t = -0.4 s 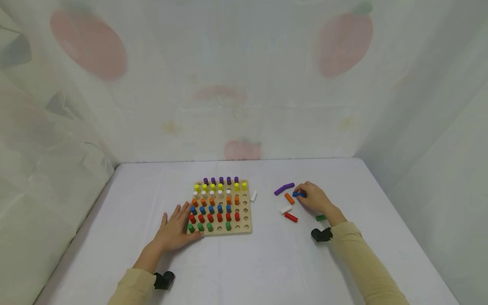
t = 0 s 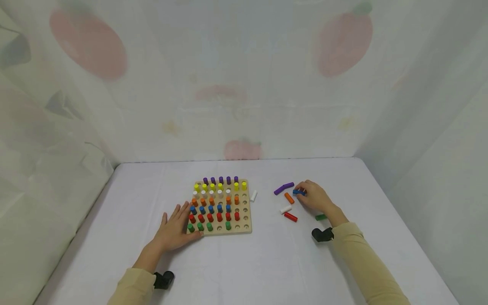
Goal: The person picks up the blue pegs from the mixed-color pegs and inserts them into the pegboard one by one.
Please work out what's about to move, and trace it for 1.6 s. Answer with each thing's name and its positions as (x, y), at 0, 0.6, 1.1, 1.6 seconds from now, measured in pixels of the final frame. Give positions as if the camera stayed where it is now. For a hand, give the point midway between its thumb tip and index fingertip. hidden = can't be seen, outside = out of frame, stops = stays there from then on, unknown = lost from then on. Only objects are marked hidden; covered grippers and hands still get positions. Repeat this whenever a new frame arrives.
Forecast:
blue peg: (299, 192) (292, 189) (285, 193) (278, 194)
right hand: (291, 195) (284, 191) (277, 195) (270, 196)

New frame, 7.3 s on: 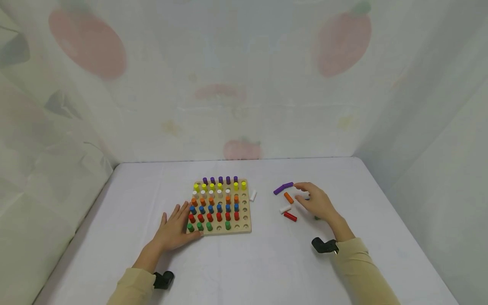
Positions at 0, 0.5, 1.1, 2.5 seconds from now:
right hand: (291, 192) (300, 197) (303, 203) (295, 199)

